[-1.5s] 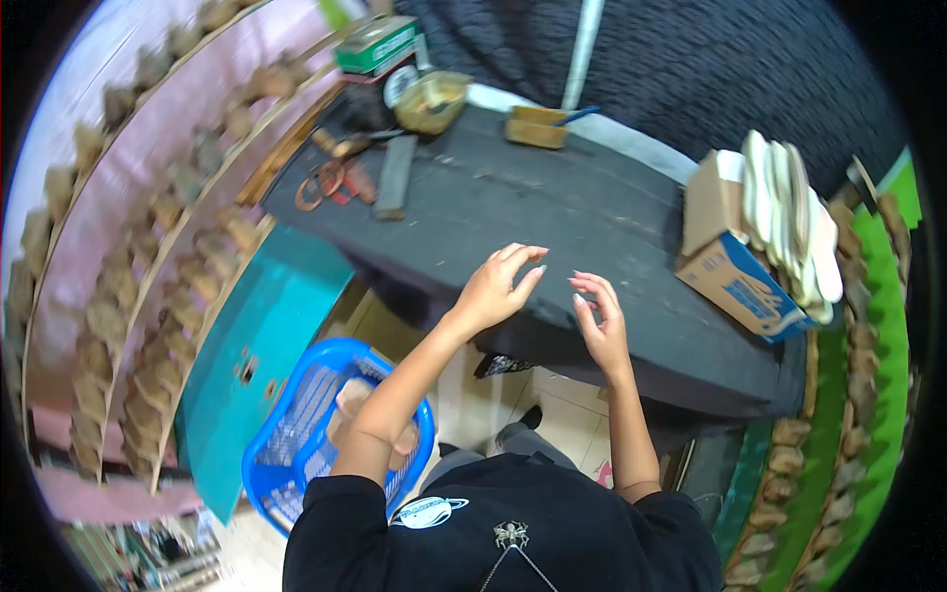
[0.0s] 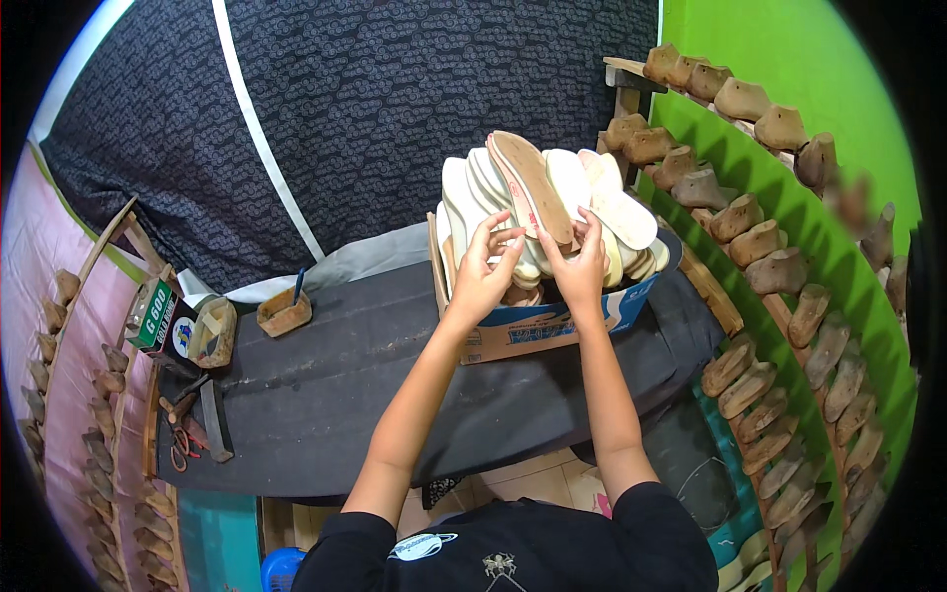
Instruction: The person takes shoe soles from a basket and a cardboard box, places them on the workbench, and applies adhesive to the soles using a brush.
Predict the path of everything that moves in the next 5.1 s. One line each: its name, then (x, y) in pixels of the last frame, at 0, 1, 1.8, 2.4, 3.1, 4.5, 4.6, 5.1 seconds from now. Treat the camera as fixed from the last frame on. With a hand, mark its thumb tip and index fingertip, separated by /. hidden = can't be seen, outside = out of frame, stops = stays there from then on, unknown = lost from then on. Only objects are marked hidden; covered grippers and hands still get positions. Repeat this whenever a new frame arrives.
tan shoe sole: (534, 186) (484, 223) (287, 400) (304, 391) (303, 388) (296, 401) stops
blue-handled glue brush: (297, 289) (297, 289) (297, 289) (297, 289) (292, 288) (287, 373) (286, 373) (308, 369)
left hand: (520, 245)/(507, 216) (397, 188)/(453, 183) (244, 409)/(269, 404) (263, 397)/(278, 391) (264, 395)/(279, 387) (261, 397)/(275, 394) stops
right hand: (544, 236)/(581, 211) (533, 307)/(570, 263) (368, 399)/(337, 375) (326, 307)/(326, 307) (300, 274)/(302, 269) (309, 359)/(309, 351) (307, 360)/(307, 352) (323, 355)/(326, 347)

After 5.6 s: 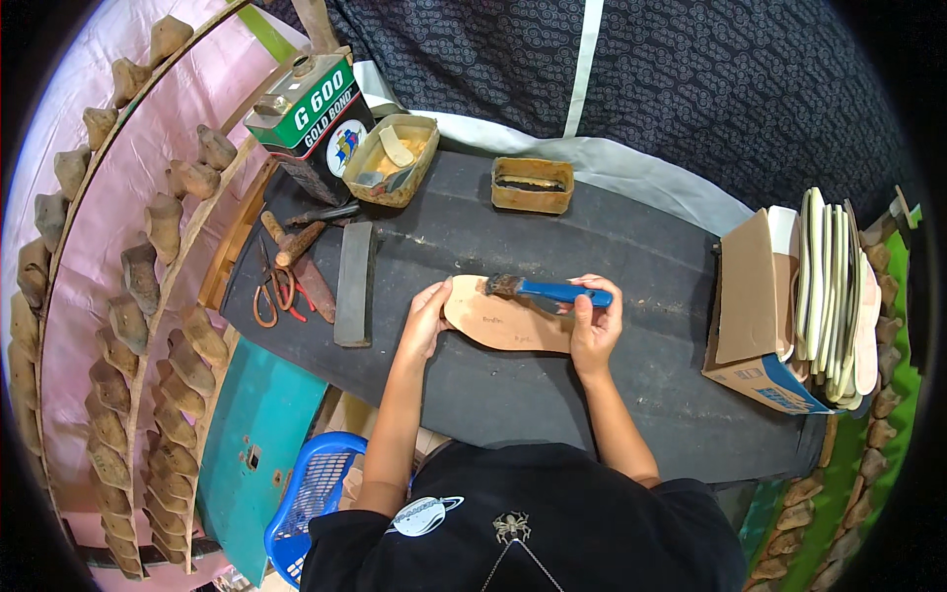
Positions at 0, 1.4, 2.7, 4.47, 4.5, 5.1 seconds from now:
blue-handled glue brush: (547, 290) (583, 302) (642, 312) (585, 307) stops
right hand: (577, 297)/(588, 283) (624, 290)/(623, 286) (675, 284)/(670, 283) (624, 289)/(622, 288) (633, 289)/(630, 289) (634, 291)/(627, 292)

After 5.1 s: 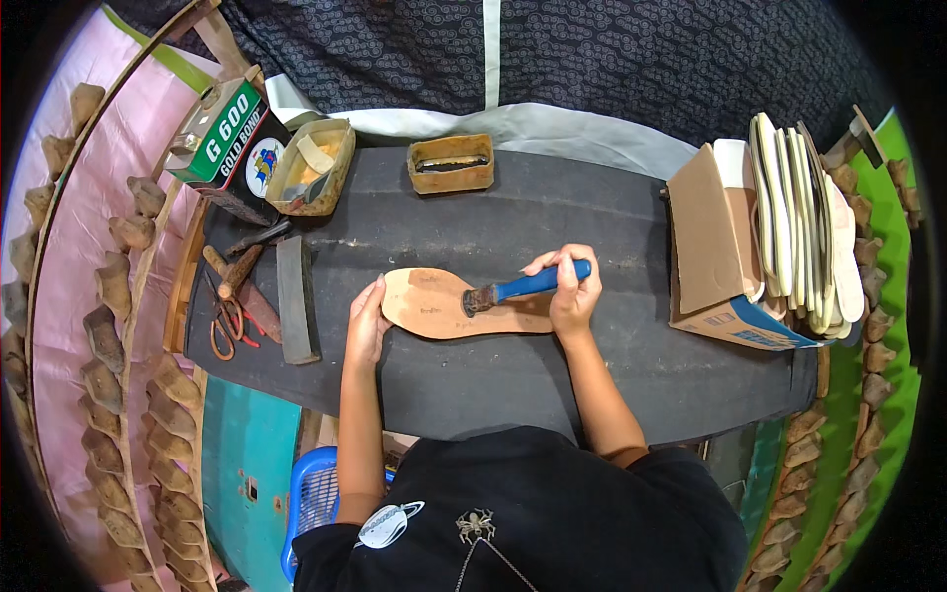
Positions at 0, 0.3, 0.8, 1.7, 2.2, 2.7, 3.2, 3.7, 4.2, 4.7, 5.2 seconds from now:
tan shoe sole: (466, 309) (465, 309) (466, 309) (450, 289) (453, 288) (450, 288) stops
blue-handled glue brush: (525, 286) (583, 287) (553, 295) (493, 141) (485, 138) (447, 221) (433, 254) (450, 263) (447, 278) (437, 281) (427, 295)
left hand: (379, 278)/(398, 278) (377, 279)/(397, 279) (378, 279)/(397, 279) (359, 277)/(375, 267) (365, 277)/(379, 268) stops
right hand: (570, 255)/(563, 257) (607, 250)/(604, 258) (582, 265)/(579, 270) (511, 125)/(522, 125) (499, 123)/(512, 122) (498, 187)/(496, 183) (466, 243)/(477, 225) (473, 248)/(489, 229) (461, 260)/(477, 248) (457, 265)/(471, 252) (442, 289)/(457, 267)

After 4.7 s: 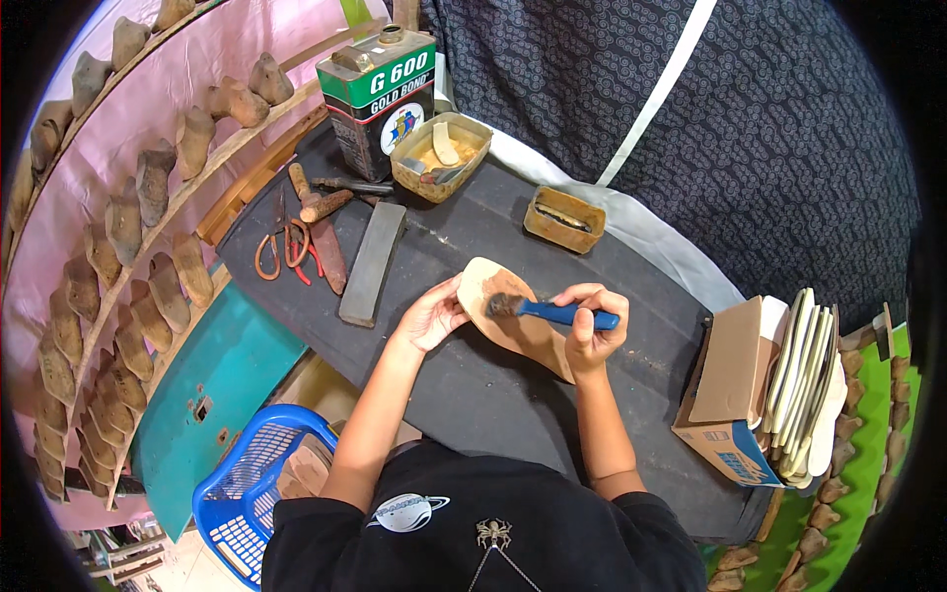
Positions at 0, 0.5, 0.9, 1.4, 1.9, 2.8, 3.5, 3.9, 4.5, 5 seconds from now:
blue-handled glue brush: (550, 312) (541, 320) (541, 329) (537, 332) (534, 336) (571, 332) (561, 306) (593, 330) (570, 332) (614, 236)
right hand: (576, 308)/(587, 302) (559, 321)/(574, 310) (559, 332)/(574, 322) (555, 336)/(573, 324) (559, 342)/(571, 334) (593, 314)/(597, 315) (594, 296)/(597, 298) (621, 303)/(621, 311) (579, 318)/(588, 319) (647, 232)/(647, 235)

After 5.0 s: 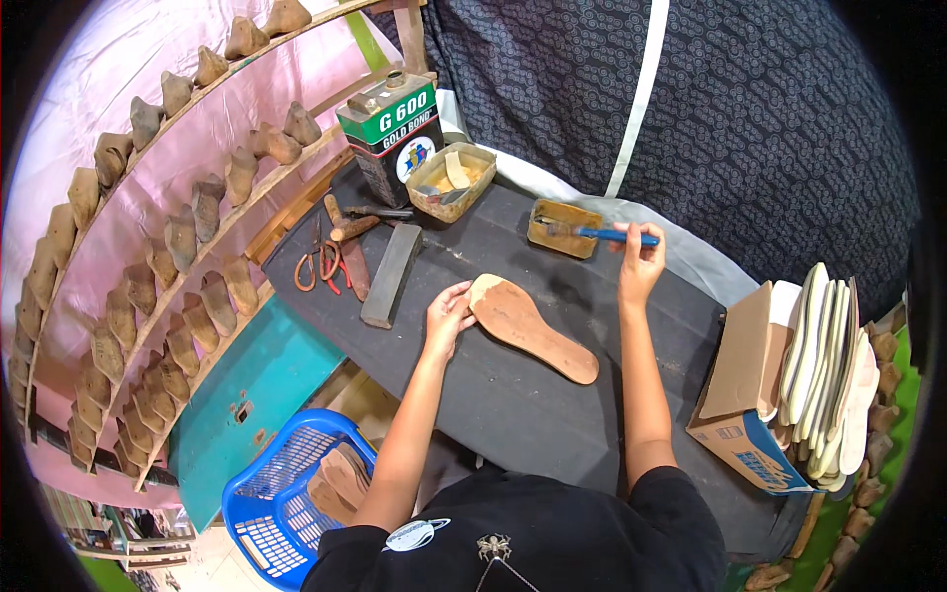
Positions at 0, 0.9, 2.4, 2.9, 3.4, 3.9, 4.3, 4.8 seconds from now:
blue-handled glue brush: (601, 234) (595, 222) (571, 333) (579, 341) (566, 333) (565, 328) (607, 357) (584, 340)
right hand: (631, 226)/(634, 229) (600, 203)/(609, 206) (581, 310)/(589, 312) (588, 315)/(593, 318) (582, 316)/(590, 317) (591, 313)/(593, 312) (619, 330)/(621, 332) (605, 325)/(609, 328)

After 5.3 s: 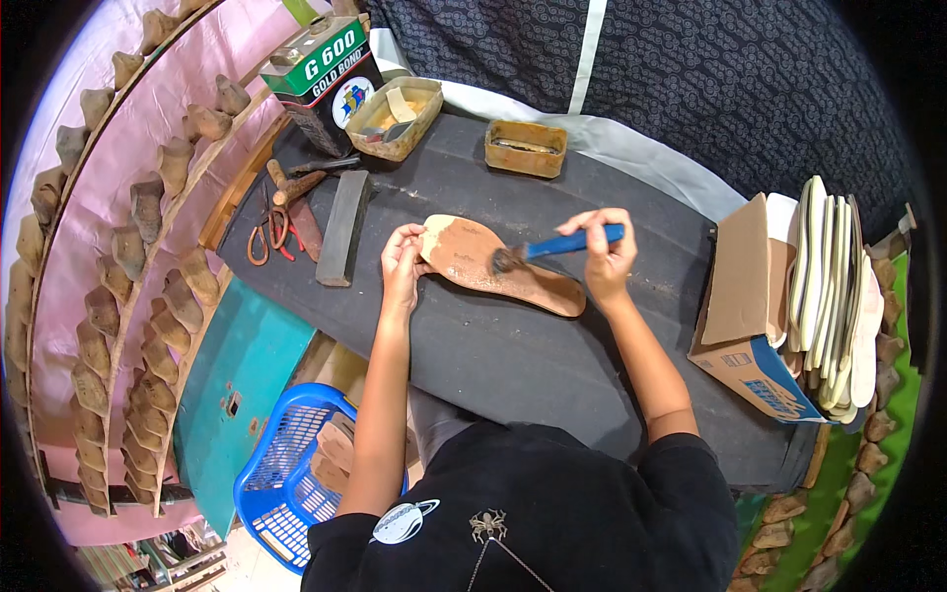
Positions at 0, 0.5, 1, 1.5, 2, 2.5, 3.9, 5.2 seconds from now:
blue-handled glue brush: (556, 246) (610, 271) (590, 294) (579, 301) (573, 302) (574, 294) (604, 298) (628, 307)
right hand: (590, 224)/(593, 223) (630, 238)/(634, 245) (612, 279)/(619, 279) (596, 292)/(608, 289) (589, 299)/(598, 295) (585, 282)/(602, 282) (614, 284)/(633, 285) (643, 283)/(666, 293)

